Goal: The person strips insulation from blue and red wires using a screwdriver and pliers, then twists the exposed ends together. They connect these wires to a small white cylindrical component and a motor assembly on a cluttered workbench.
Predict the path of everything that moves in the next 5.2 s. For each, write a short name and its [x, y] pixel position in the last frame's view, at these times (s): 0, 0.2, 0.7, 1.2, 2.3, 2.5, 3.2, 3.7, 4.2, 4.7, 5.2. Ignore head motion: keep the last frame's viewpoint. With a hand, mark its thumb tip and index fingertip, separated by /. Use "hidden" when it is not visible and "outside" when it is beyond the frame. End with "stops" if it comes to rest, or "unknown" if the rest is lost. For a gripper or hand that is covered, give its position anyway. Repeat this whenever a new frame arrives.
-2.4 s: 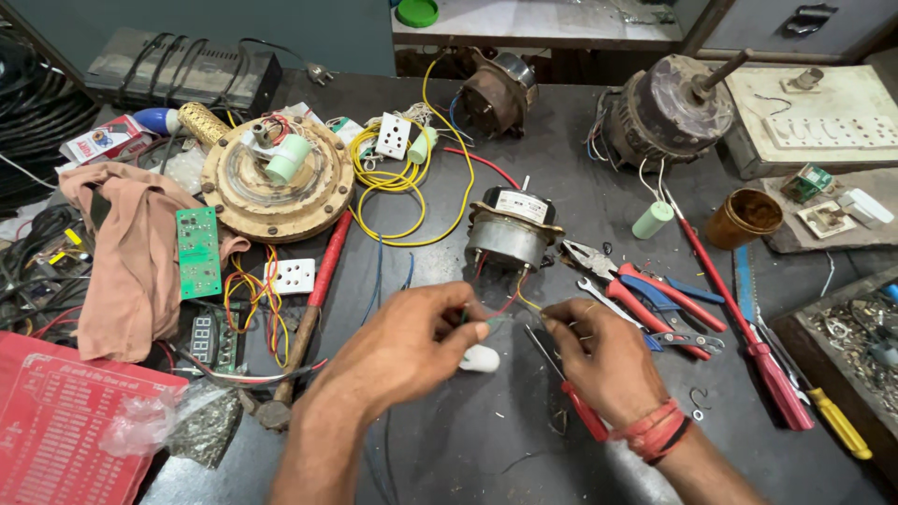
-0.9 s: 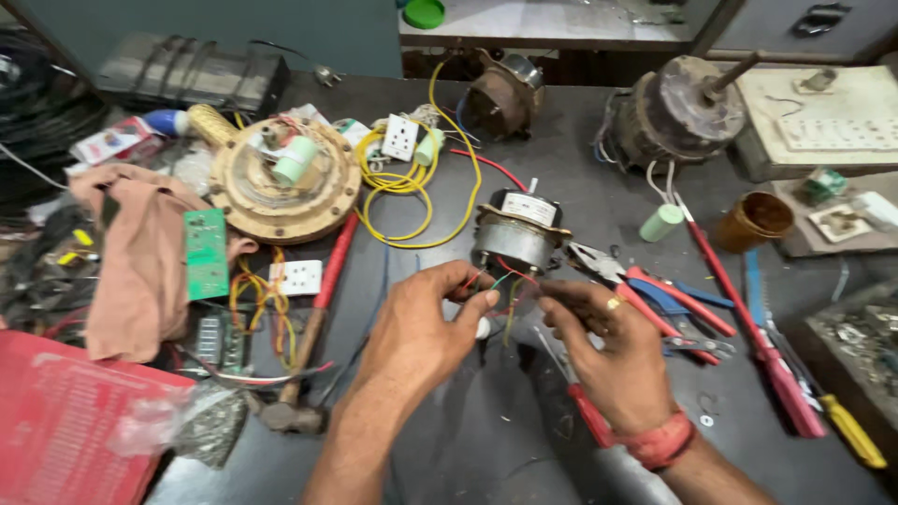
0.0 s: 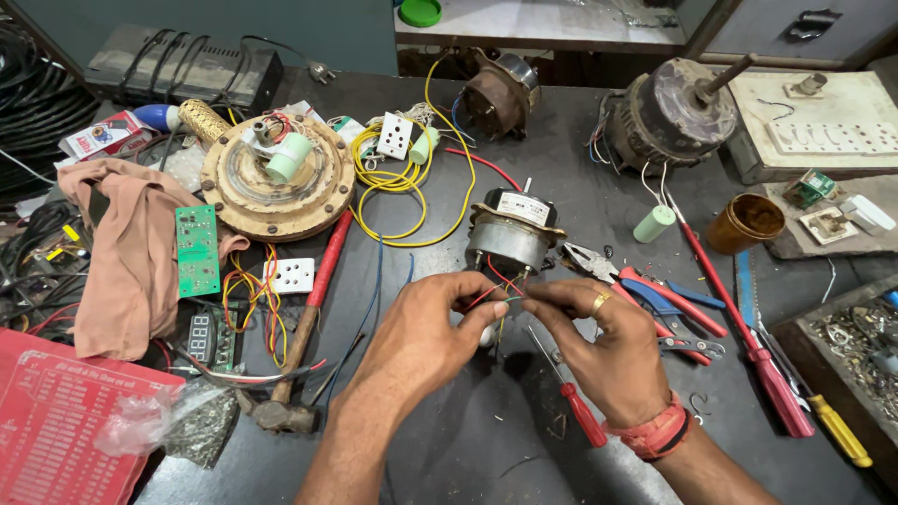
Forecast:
white cylindrical capacitor: [487, 335] [487, 335] hidden hidden [485, 339] [486, 338] [462, 323] [442, 312] stops
blue test wire: [376, 292] [376, 292] [376, 292] [376, 292] [376, 292] [376, 292] [376, 292] [376, 292] [376, 292] [362, 297] [318, 317]
blue test wire: [410, 274] [410, 274] [410, 274] [410, 274] [410, 274] [410, 274] [410, 274] [410, 274] [410, 274] [380, 294] [360, 316]
thin red motor lead: [502, 278] [502, 277] [498, 270] [500, 270] [497, 272] [497, 272] [494, 300] [478, 292] stops
left hand: [499, 309]/[494, 297] [503, 305]/[497, 291] [510, 291]/[506, 299] [510, 291]/[508, 303] [506, 293]/[498, 309] [506, 295]/[496, 311] [474, 307]/[462, 289] [453, 313]/[413, 232] [389, 295]/[346, 259] [376, 326]/[353, 301] [371, 317]/[359, 302]
right hand: [534, 310]/[532, 289] [532, 308]/[536, 294] [537, 305]/[518, 314] [526, 318]/[528, 297] [513, 343]/[524, 310] [522, 321]/[530, 299] [521, 322]/[520, 314] [502, 352]/[506, 342] [490, 369]/[496, 356] [449, 427]/[455, 418] [388, 401]/[395, 360]

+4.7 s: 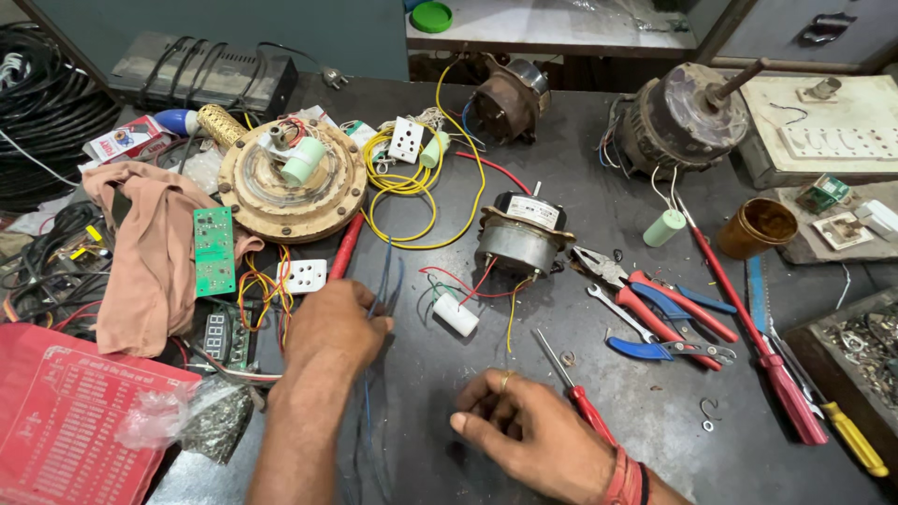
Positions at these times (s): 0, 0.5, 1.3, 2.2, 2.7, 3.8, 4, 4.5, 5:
blue test wire: [379, 297] [350, 309] [332, 266] [353, 292] [363, 288] stops
blue test wire: [394, 295] [380, 314] [686, 316] [589, 334] [576, 342] [570, 357] stops
left hand: [388, 327]/[366, 302] [386, 317]/[373, 303] [307, 288]/[308, 322] [347, 296]/[343, 317] stops
right hand: [460, 429]/[465, 419] [401, 401]/[408, 361] [702, 326]/[680, 317] [593, 347]/[598, 333] [577, 355]/[579, 336] [571, 371]/[572, 349] stops

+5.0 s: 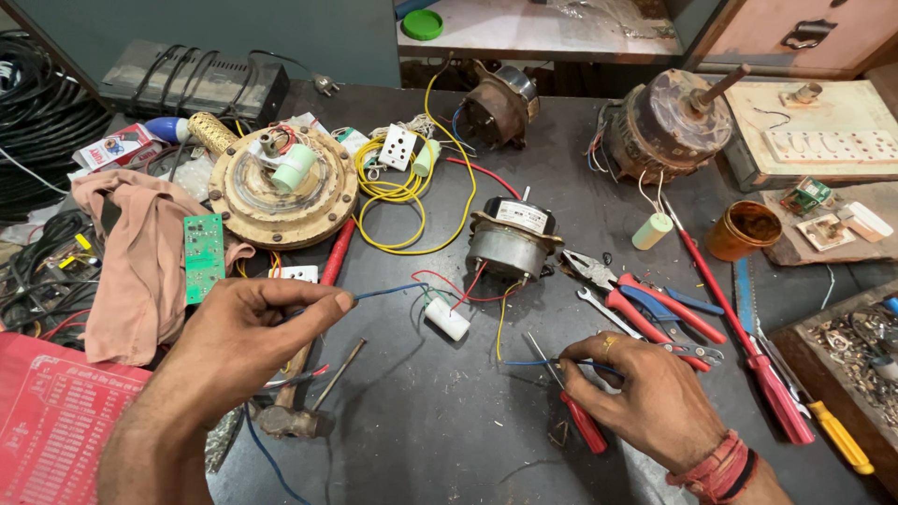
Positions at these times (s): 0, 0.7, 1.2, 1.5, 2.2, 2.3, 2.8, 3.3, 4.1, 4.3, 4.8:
blue test wire: [354, 297] [351, 292] [352, 295] [370, 312] [389, 317] stops
left hand: [344, 303]/[340, 319] [341, 298]/[335, 314] [341, 303]/[334, 320] [361, 319]/[358, 331] [384, 323]/[374, 332] stops

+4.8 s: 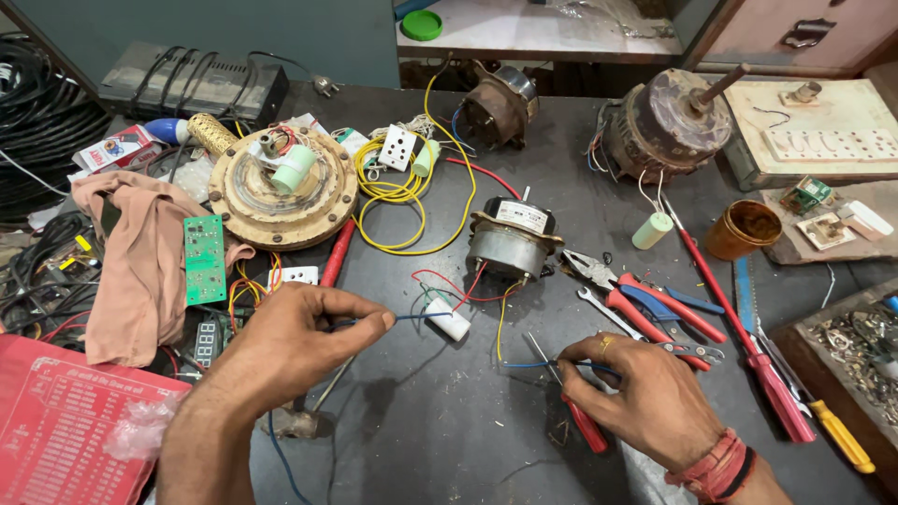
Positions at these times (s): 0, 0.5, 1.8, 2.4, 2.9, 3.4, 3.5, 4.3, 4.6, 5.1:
blue test wire: [394, 318] [387, 315] [313, 204] [264, 197] [255, 185] [361, 186] [360, 170] [362, 183] [356, 255] [356, 255]
blue test wire: [558, 363] [561, 362] [328, 208] [290, 208] [278, 195] [366, 186] [363, 170] [374, 188] [370, 256] [370, 256]
left hand: [389, 323]/[378, 330] [382, 321]/[376, 329] [312, 220]/[325, 220] [274, 210]/[275, 213] [256, 195]/[274, 198] [310, 216]/[284, 186] [308, 218]/[284, 187] [331, 231]/[322, 229] [354, 239]/[345, 233] [401, 295]/[399, 253]
right hand: [560, 379]/[563, 356] [563, 377]/[566, 355] [465, 221]/[472, 189] [540, 373]/[537, 359] [301, 401]/[300, 372] [350, 191]/[333, 196] [351, 171]/[337, 187] [329, 232]/[361, 184] [442, 366]/[429, 332] [544, 361]/[548, 339]

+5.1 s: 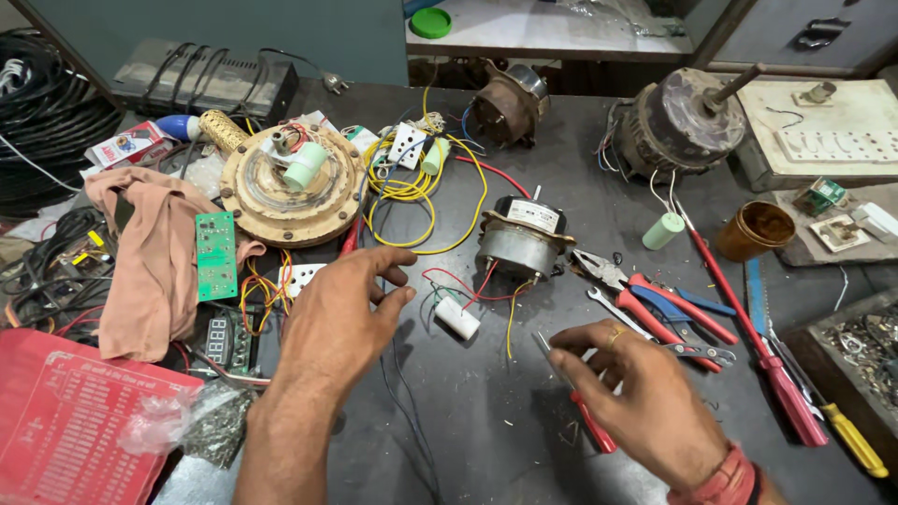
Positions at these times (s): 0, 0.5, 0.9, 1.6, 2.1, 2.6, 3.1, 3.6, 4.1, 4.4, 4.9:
white cylindrical capacitor: [456, 317] [456, 317] [462, 328] [457, 332] [466, 348] [468, 344] [460, 333] [460, 333] [463, 345] [465, 349] [466, 354]
thin red motor lead: [491, 297] [491, 297] [490, 311] [474, 310] [462, 309] [469, 315] [472, 313] [480, 305] [498, 308] [509, 310] [509, 310]
left hand: [409, 295]/[408, 253] [426, 299]/[430, 270] [440, 303]/[433, 289] [436, 306]/[438, 295] [453, 291]/[451, 278] [458, 298]/[453, 290] [465, 304]/[461, 291] [467, 303]/[464, 293] [466, 307]/[464, 297] [455, 290]/[453, 273] [496, 384]/[493, 347]
right hand: [553, 361]/[557, 339] [538, 376]/[537, 353] [496, 348]/[498, 333] [449, 317]/[447, 313] [472, 325]/[473, 330] [493, 300]/[492, 297] [485, 297]/[484, 309] [491, 312]/[491, 305] [479, 321]/[479, 322] [486, 367]/[489, 359] [509, 384]/[506, 377]

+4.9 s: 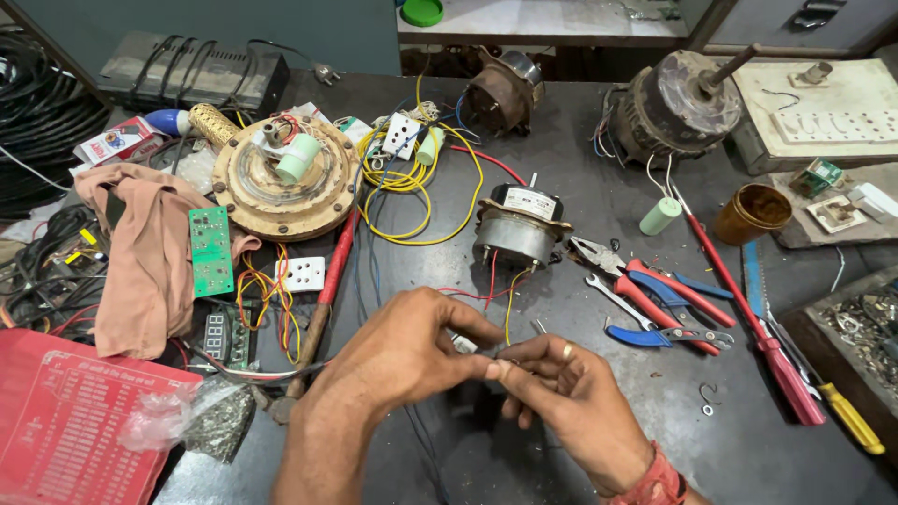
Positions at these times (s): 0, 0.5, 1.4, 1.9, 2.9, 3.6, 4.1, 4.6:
left hand: [493, 374]/[490, 337] [480, 350]/[480, 333] [504, 347]/[510, 332] [502, 349]/[516, 333] [515, 338]/[518, 327] [514, 337]/[516, 320] [521, 340]/[528, 326] [518, 343]/[529, 327]
right hand: [506, 374]/[503, 367] [522, 356]/[532, 338] [537, 353]/[540, 336] [539, 351]/[539, 332] [547, 333]/[531, 338] [540, 342]/[537, 325] [542, 334]/[538, 339] [552, 321]/[545, 357]

